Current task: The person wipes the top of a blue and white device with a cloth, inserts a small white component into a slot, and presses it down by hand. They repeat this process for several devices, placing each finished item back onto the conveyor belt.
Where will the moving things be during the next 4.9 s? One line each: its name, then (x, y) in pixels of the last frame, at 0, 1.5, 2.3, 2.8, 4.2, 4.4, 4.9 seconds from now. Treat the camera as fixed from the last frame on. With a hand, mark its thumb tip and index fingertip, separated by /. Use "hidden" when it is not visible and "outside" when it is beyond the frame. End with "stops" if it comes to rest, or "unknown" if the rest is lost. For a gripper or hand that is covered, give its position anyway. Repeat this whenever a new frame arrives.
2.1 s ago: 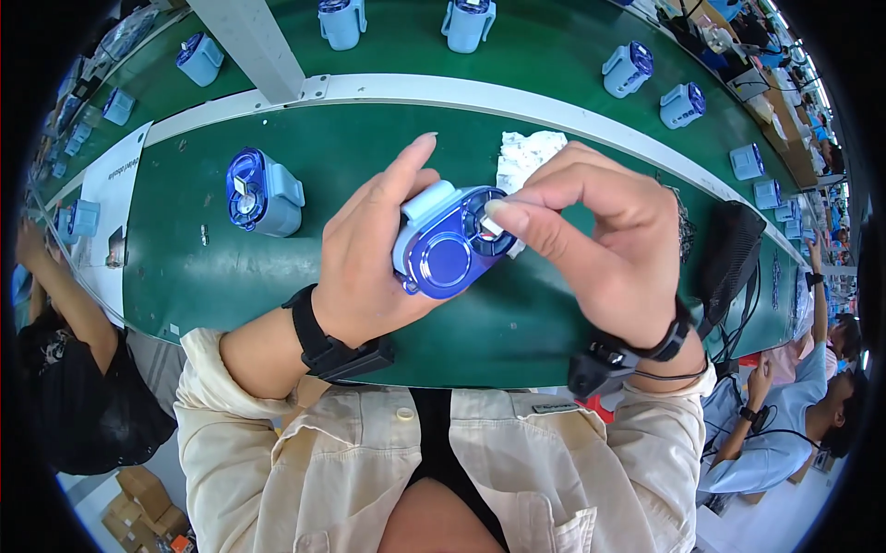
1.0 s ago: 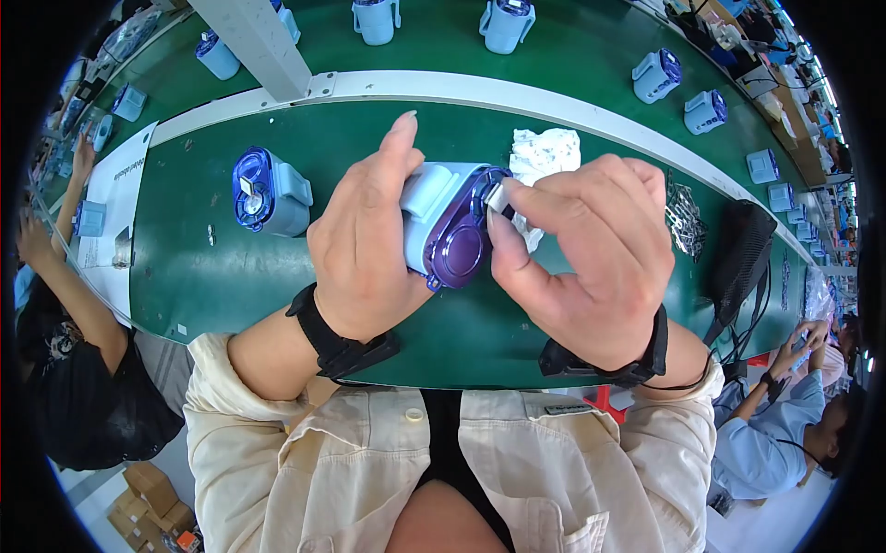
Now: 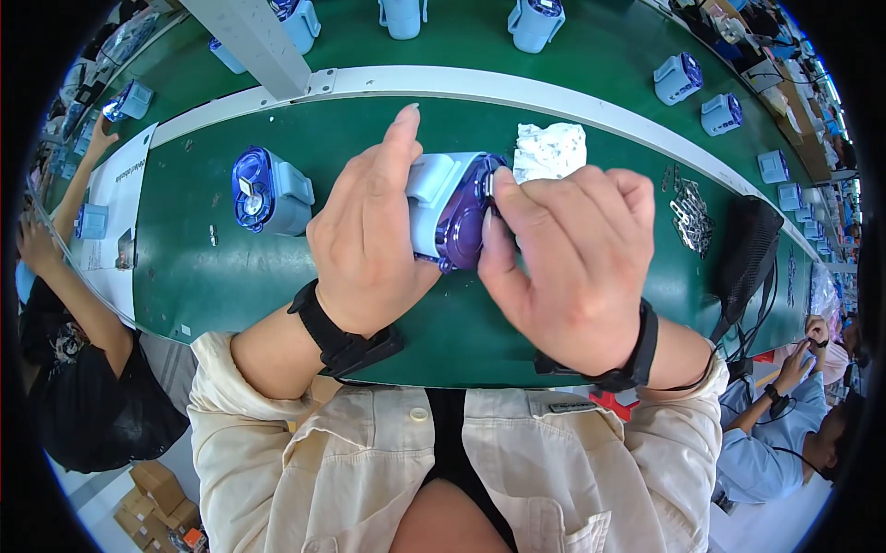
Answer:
light blue device with purple top: (454, 210) (463, 218) (582, 37) (599, 23) stops
light blue device with purple top: (536, 21) (536, 21) (536, 21) (466, 89) (444, 215) (444, 214) (450, 210)
left hand: (451, 192)/(413, 104) (489, 241)/(432, 110) (507, 259)/(460, 134) (478, 206)/(352, 88) (455, 230)/(434, 178) (461, 230)/(431, 171) (463, 224)/(437, 167)
right hand: (509, 218)/(504, 194) (489, 202)/(440, 157) outside (496, 132)/(442, 16) (535, 255)/(535, 227) (529, 233)/(538, 204) (513, 204)/(518, 191)

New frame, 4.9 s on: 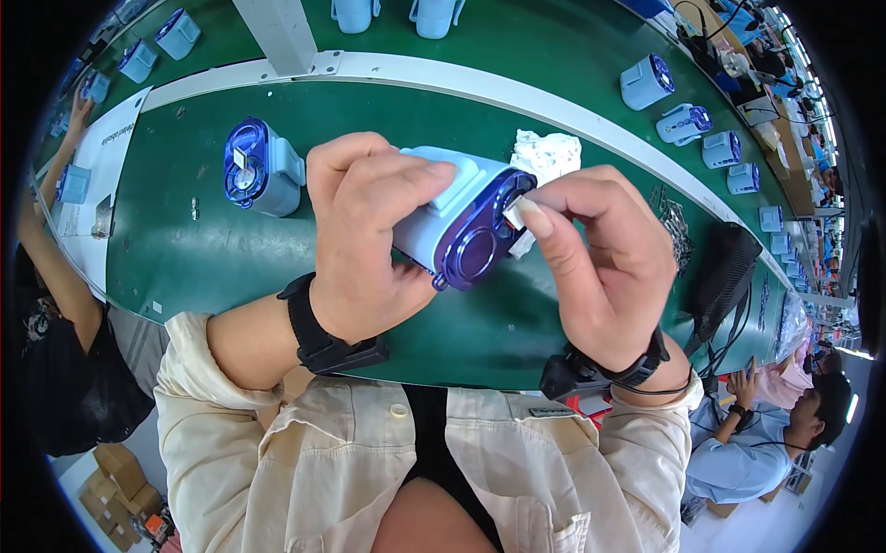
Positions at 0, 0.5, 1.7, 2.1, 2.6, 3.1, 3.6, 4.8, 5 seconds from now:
light blue device with purple top: (464, 217) (472, 225) (479, 200) (488, 211) (474, 210) (483, 217) (482, 209) (482, 187) (483, 186)
left hand: (462, 229)/(453, 170) (468, 240)/(454, 166) (468, 240)/(450, 152) (466, 239)/(453, 161) (479, 240)/(434, 158) (481, 247)/(455, 171) (476, 242)/(460, 165) (466, 230)/(430, 146) (471, 225)/(440, 147)
right hand: (522, 217)/(529, 205) (524, 210)/(526, 159) (526, 182)/(476, 148) (527, 202)/(481, 161) (530, 230)/(525, 170) (539, 245)/(544, 200) (543, 235)/(551, 196) (509, 174)/(445, 132) (497, 192)/(454, 132)

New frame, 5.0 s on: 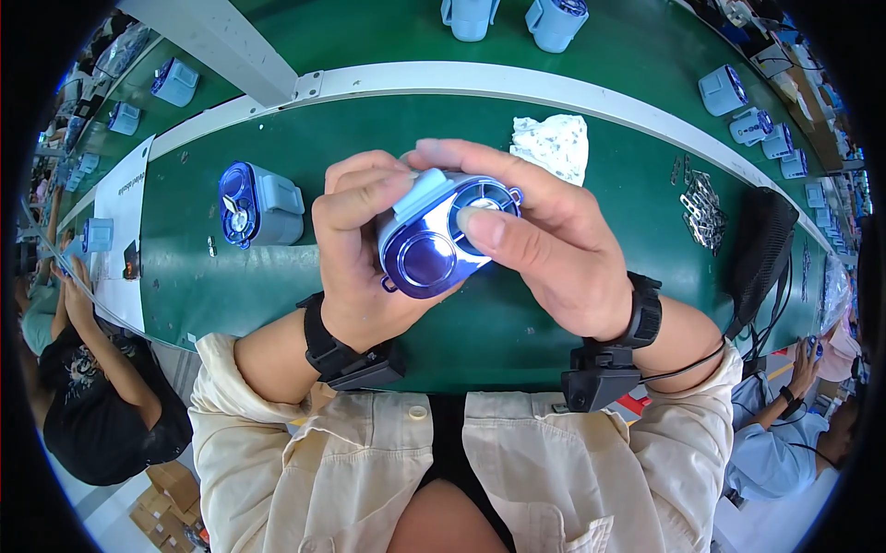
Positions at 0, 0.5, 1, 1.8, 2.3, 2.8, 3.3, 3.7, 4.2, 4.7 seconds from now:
light blue device with purple top: (446, 232) (592, 60) (663, 72) stops
light blue device with purple top: (556, 21) (556, 21) (556, 21) (468, 263) (464, 260) (459, 239) (454, 243) (451, 232) (429, 265) (416, 232)
left hand: (473, 247)/(406, 183) (470, 255)/(388, 158) (475, 257)/(394, 173) (494, 323)/(442, 146) (484, 282)/(427, 161) (465, 236)/(417, 154) (458, 244)/(423, 164) (452, 230)/(426, 159) (466, 267)/(399, 188) (455, 238)/(382, 162)
right hand: (475, 227)/(429, 156) (639, 49)/(594, 29) (644, 10)/outside (553, 299)/(529, 213) (505, 261)/(507, 235) (504, 226)/(492, 205) (504, 231)/(489, 200) (496, 245)/(487, 203) (445, 246)/(383, 192) (479, 192)/(447, 136)

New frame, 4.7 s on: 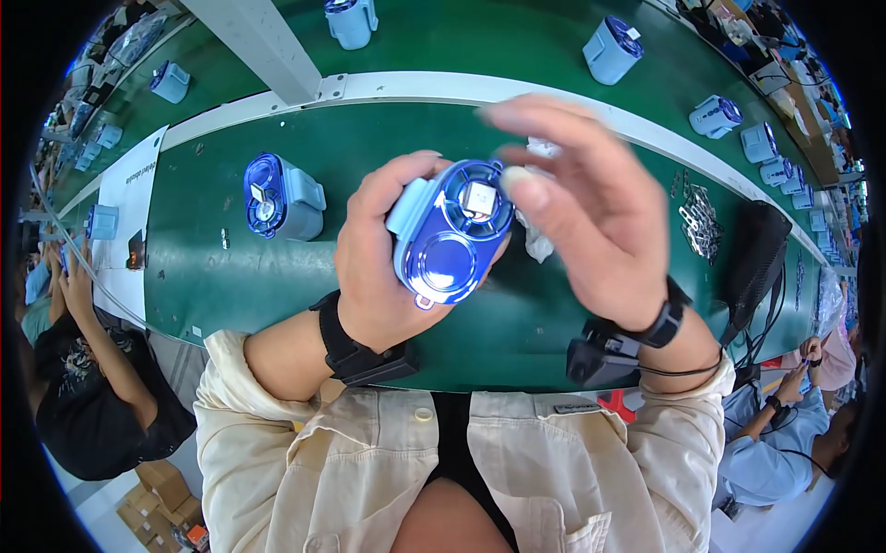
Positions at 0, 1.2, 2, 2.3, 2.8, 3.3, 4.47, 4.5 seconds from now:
light blue device with purple top: (448, 231) (435, 221) (436, 231) (455, 230) (449, 251) (445, 244) (466, 213) (472, 217)
left hand: (487, 237)/(431, 158) (470, 217)/(428, 154) (478, 230)/(428, 157) (474, 226)/(438, 156) (494, 263)/(443, 167) (488, 252)/(435, 170) (498, 246)/(430, 152) (505, 252)/(436, 149)
right hand: (531, 188)/(502, 137) (510, 211)/(526, 181) (507, 212)/(521, 179) (519, 215)/(529, 190) (528, 222)/(509, 190) (492, 218)/(464, 178) (490, 175)/(420, 125) (495, 174)/(424, 123)

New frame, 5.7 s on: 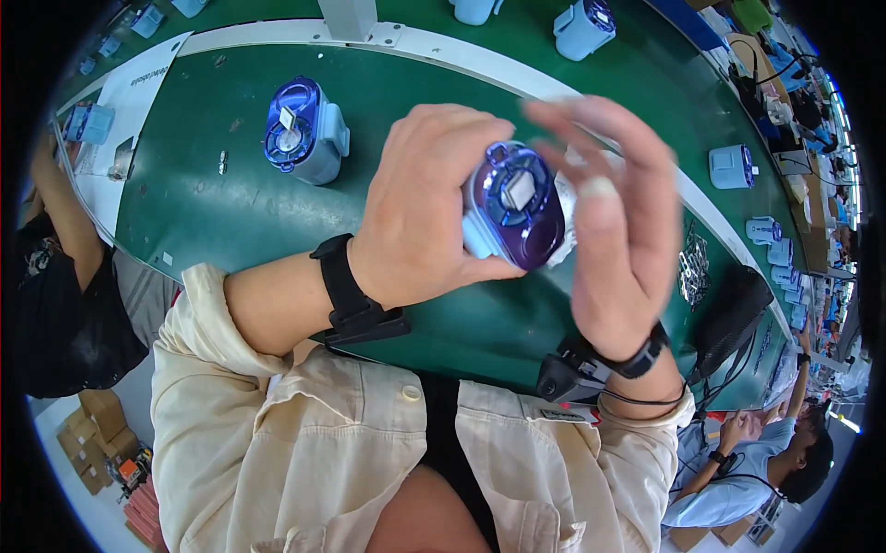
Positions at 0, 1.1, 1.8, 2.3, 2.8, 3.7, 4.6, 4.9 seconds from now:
light blue device with purple top: (732, 166) (732, 166) (732, 166) (732, 166) (732, 166) (659, 217) (563, 254) (573, 228)
light blue device with purple top: (511, 207) (503, 187) (500, 205) (531, 190) (676, 111) (733, 142) stops
left hand: (523, 250)/(519, 138) (504, 207)/(502, 117) (508, 239)/(499, 129) (509, 242)/(506, 121) (488, 220)/(460, 75) (515, 264)/(506, 89) (507, 301)/(517, 181) (513, 237)/(517, 160)
right hand: (566, 200)/(556, 119) (532, 204)/(552, 172) (497, 199)/(465, 98) (482, 186)/(470, 95) (707, 90)/(697, 97) (606, 234)/(654, 119) (584, 275)/(589, 242) (571, 226)/(584, 228)

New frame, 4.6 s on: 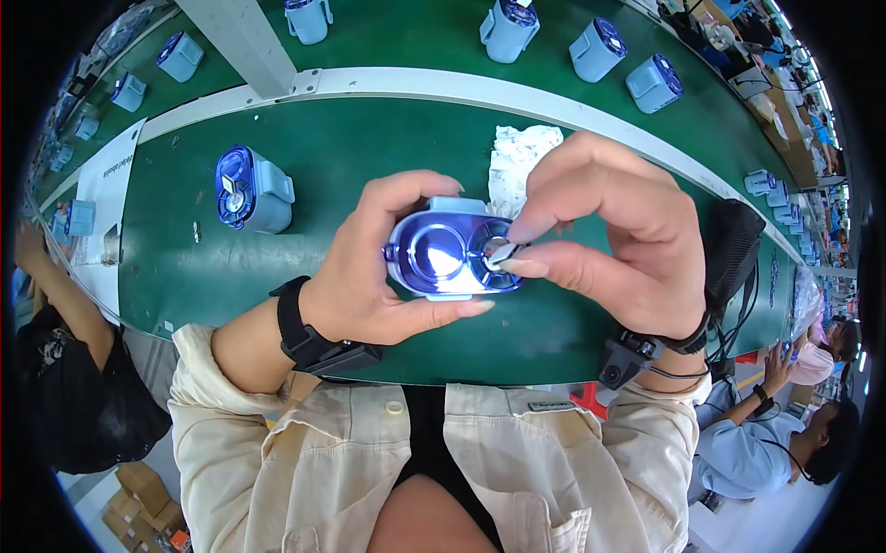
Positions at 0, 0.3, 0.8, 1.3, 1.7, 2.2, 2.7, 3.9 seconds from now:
light blue device with purple top: (451, 252) (446, 228) (430, 219) (427, 211) (425, 209) (430, 200) (435, 219) (444, 99)
left hand: (473, 311)/(445, 192) (464, 246)/(428, 172) (443, 224)/(394, 163) (442, 223)/(399, 165) (439, 220)/(392, 166) (432, 213)/(393, 158) (453, 239)/(391, 170) (451, 223)/(371, 132)
right hand: (524, 266)/(517, 230) (506, 220)/(520, 218) (497, 200)/(507, 189) (494, 212)/(496, 179) (496, 205)/(500, 173) (482, 222)/(479, 180) (460, 199)/(404, 156) (475, 57)/(444, 59)

